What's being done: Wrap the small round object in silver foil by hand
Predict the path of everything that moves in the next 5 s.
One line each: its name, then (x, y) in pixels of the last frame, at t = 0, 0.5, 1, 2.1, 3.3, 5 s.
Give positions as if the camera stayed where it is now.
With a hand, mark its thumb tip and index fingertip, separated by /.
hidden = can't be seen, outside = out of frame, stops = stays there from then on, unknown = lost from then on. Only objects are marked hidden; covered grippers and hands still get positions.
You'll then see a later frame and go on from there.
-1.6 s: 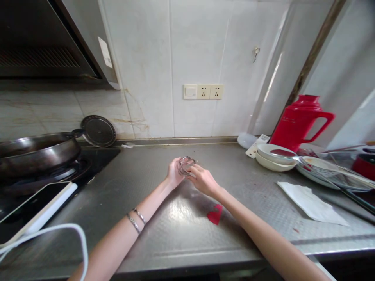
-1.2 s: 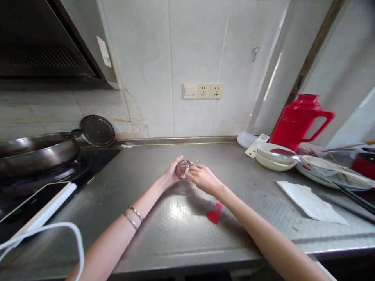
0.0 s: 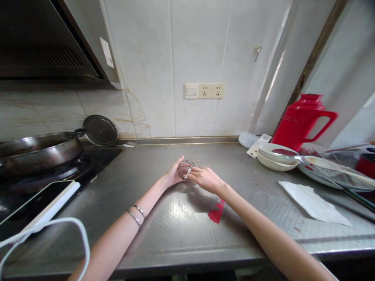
small white wipe: (188, 173) (188, 168) (188, 165) (181, 160) (189, 162) (183, 165)
left hand: (183, 157)/(191, 165) (182, 157)/(189, 161) (183, 156)/(190, 160) (185, 158)/(192, 168) (182, 158)/(191, 167) (175, 161)/(184, 161)
right hand: (192, 178)/(191, 181) (195, 178)/(187, 175) (189, 169)/(186, 163) (191, 168)/(180, 167) (197, 166)/(188, 167) (189, 173)/(180, 166)

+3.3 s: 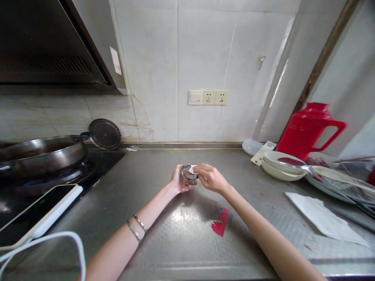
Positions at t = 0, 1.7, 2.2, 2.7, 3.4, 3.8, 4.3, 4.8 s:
small white wipe: (192, 169) (187, 173) (182, 175) (185, 170) (192, 168) (193, 167) (191, 169) (188, 172)
left hand: (185, 165)/(195, 174) (178, 167)/(187, 167) unknown
right hand: (200, 174)/(192, 174) (192, 180)/(184, 174) (190, 184)/(180, 178) (196, 180)/(183, 177) (202, 174)/(192, 171) (203, 172)/(193, 171) (201, 175)/(190, 171) (195, 181)/(185, 175)

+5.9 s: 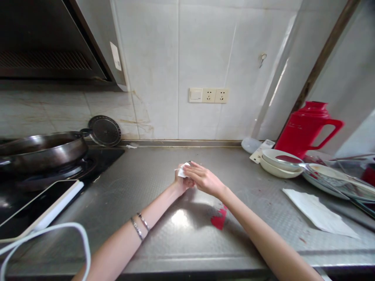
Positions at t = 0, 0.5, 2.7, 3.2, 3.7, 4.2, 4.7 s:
small white wipe: (182, 170) (188, 166) (180, 173) (187, 170) (193, 164) (181, 171) (180, 172)
right hand: (192, 178)/(181, 174) (201, 172)/(187, 167) (191, 181)/(177, 174) (199, 174)/(186, 169) (202, 172)/(189, 168) (192, 179)/(179, 173) (191, 180)/(179, 176)

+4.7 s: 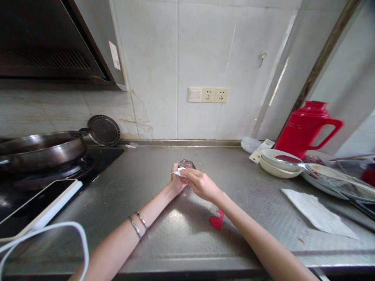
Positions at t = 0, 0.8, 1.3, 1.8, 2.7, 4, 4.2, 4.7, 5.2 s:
small round faceted glass cup: (186, 167) (191, 174) (193, 174) (197, 172) (191, 172) stops
small white wipe: (179, 172) (197, 165) (199, 169) (202, 163) (196, 161) (199, 161) (199, 161) (195, 163) (192, 163)
left hand: (179, 163)/(189, 165) (184, 159)/(200, 175) (187, 159)/(199, 174) (206, 186)/(191, 161) (196, 185)/(191, 164) stops
right hand: (190, 179)/(178, 175) (198, 169)/(195, 171) (197, 170)/(197, 172) (199, 167)/(200, 170) (200, 164)/(194, 161) (204, 161)/(202, 163) (202, 160)/(202, 162) (200, 165)/(195, 163) (198, 169)/(191, 165)

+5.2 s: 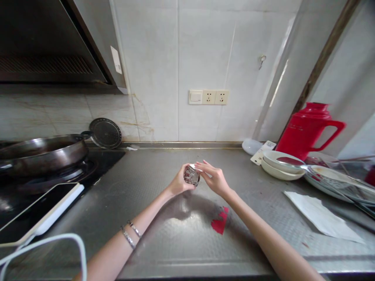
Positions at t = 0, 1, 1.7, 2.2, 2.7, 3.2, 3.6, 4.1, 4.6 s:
small white wipe: (193, 166) (191, 170) (187, 172) (192, 165) (196, 163) (193, 165) (199, 164) (192, 166) (185, 174)
right hand: (199, 172)/(192, 168) (200, 176)/(190, 171) (198, 179)/(188, 173) (199, 172)/(191, 167) (202, 170)/(194, 165) (200, 173)/(191, 168) (206, 167)/(198, 164) (199, 171)/(191, 168) (192, 183)/(181, 179)

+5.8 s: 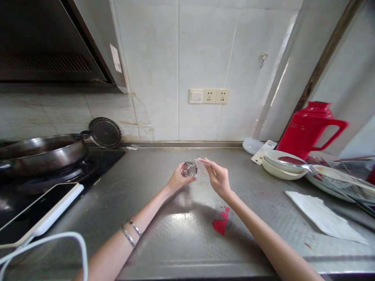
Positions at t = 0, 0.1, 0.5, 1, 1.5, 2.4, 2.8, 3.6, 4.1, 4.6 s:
small white wipe: (198, 161) (202, 157) (193, 164) (204, 160) (195, 165) (192, 166) (203, 157) (203, 163) (192, 166) (202, 161)
left hand: (197, 179)/(191, 166) (197, 179)/(193, 168) (198, 178)/(196, 169) (197, 178)/(195, 170) (199, 179)/(197, 171) (201, 176)/(199, 169) (200, 177)/(196, 171) (196, 174)/(195, 172) (195, 172)/(196, 171) (195, 172)/(196, 175)
right hand: (206, 166)/(199, 161) (211, 162)/(205, 157) (200, 170)/(193, 165) (212, 160)/(206, 158) (202, 171)/(195, 167) (199, 174)/(190, 167) (210, 163)/(204, 156) (211, 163)/(203, 160) (200, 176)/(192, 168) (208, 166)/(204, 157)

